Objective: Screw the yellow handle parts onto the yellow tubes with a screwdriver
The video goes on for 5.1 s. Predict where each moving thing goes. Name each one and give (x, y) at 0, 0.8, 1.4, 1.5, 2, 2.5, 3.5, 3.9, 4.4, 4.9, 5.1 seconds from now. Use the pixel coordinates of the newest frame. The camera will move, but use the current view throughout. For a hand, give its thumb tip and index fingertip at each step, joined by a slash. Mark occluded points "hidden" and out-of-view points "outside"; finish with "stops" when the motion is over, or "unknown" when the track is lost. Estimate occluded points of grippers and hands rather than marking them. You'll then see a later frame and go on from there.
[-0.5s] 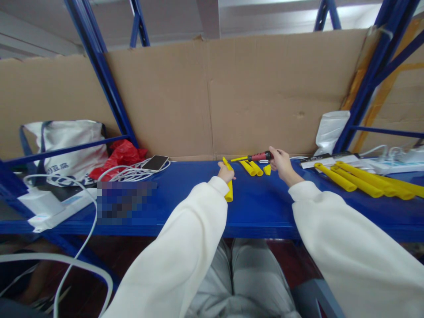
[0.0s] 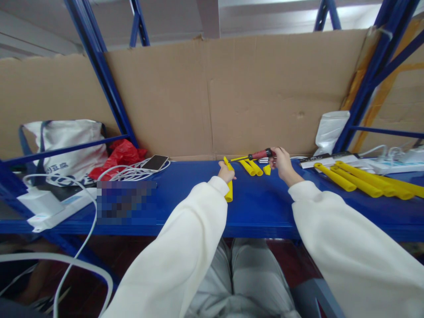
red and black screwdriver: (260, 155) (260, 154) (260, 156) (260, 156) (260, 156) (260, 156) (252, 164) (249, 168) (252, 164) (242, 175) (247, 176)
left hand: (233, 173)/(227, 163) (234, 173)/(227, 163) (233, 173)/(227, 163) (233, 173)/(227, 162) (232, 173)/(227, 163) (233, 173)/(227, 162) (234, 170)/(228, 159) (238, 169)/(234, 158) (240, 168)/(236, 159) (241, 169)/(237, 159) (243, 171)/(242, 160)

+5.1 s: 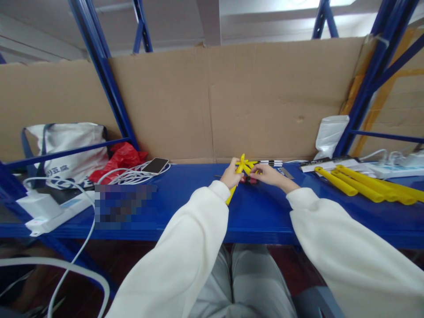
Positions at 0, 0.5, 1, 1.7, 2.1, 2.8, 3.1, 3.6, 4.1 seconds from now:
left hand: (243, 175)/(242, 163) (248, 179)/(249, 166) (241, 176)/(241, 164) (244, 174)/(239, 162) (244, 174)/(240, 163) (254, 168)/(252, 161) (253, 169)/(252, 163) (245, 165)/(241, 159) (245, 167)/(237, 161)
right hand: (246, 176)/(252, 174) (246, 165)/(253, 167) (255, 161)/(259, 163) (284, 173)/(282, 174) (278, 169)/(277, 170) (257, 154)/(248, 157) (258, 155)/(248, 157) (265, 159)/(253, 158) (290, 157)/(276, 157)

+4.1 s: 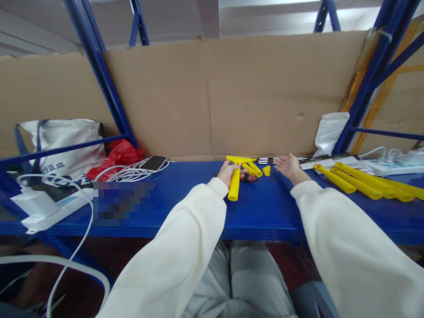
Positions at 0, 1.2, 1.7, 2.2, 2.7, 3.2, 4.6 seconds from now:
metal scraper blade: hidden (255, 152) (285, 168) (285, 169) (285, 170) hidden hidden
left hand: (243, 164)/(236, 158) (249, 173)/(246, 160) (247, 173)/(243, 160) (247, 173)/(243, 160) (247, 173)/(243, 159) (242, 175)/(249, 163) (243, 178)/(249, 165)
right hand: (290, 154)/(275, 155) (263, 158)/(263, 159) (285, 165)/(290, 166) (277, 164)/(287, 166) (278, 166)/(286, 168) (267, 161)/(264, 158) unknown

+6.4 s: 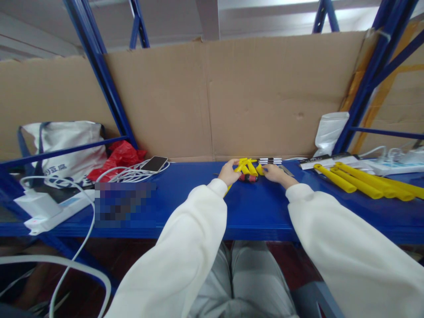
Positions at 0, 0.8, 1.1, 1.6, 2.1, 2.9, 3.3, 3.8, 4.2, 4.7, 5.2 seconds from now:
yellow T-shaped scraper handle: (233, 178) (234, 180) (237, 183) (256, 160) (243, 166) stops
left hand: (240, 175)/(242, 161) (241, 172)/(238, 159) (247, 176)/(243, 159) (250, 173)/(249, 161) (235, 163)/(236, 160) (238, 170)/(241, 172) (236, 172)/(242, 170) unknown
right hand: (260, 171)/(257, 171) (251, 160)/(248, 164) (244, 161)/(244, 162) (269, 150)/(268, 146) (251, 171)/(246, 170) (248, 173)/(242, 174) (247, 173)/(245, 174) (248, 177)/(251, 178) (253, 181)/(255, 179) (250, 181)/(248, 177) (248, 179)/(250, 179)

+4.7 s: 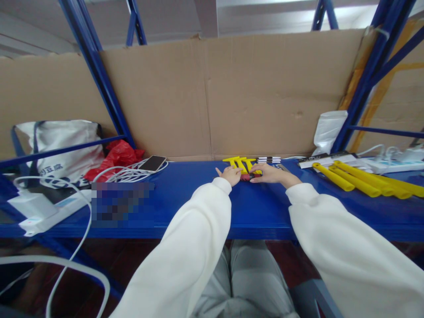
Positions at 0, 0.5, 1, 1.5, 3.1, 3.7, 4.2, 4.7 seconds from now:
yellow T-shaped scraper handle: (333, 177) (333, 177) (333, 177) (334, 177) (259, 172) (225, 157) (219, 158) (227, 168)
black and white card sleeve: (314, 162) (314, 162) (314, 162) (313, 162) (244, 152) (242, 154) (245, 159) (269, 156)
right hand: (249, 180)/(247, 176) (247, 179)/(249, 178) (281, 159)/(283, 157) (318, 170)/(322, 167) (248, 161)/(250, 149) (251, 153)/(259, 158) (253, 152)/(262, 159) (277, 150)/(282, 148)

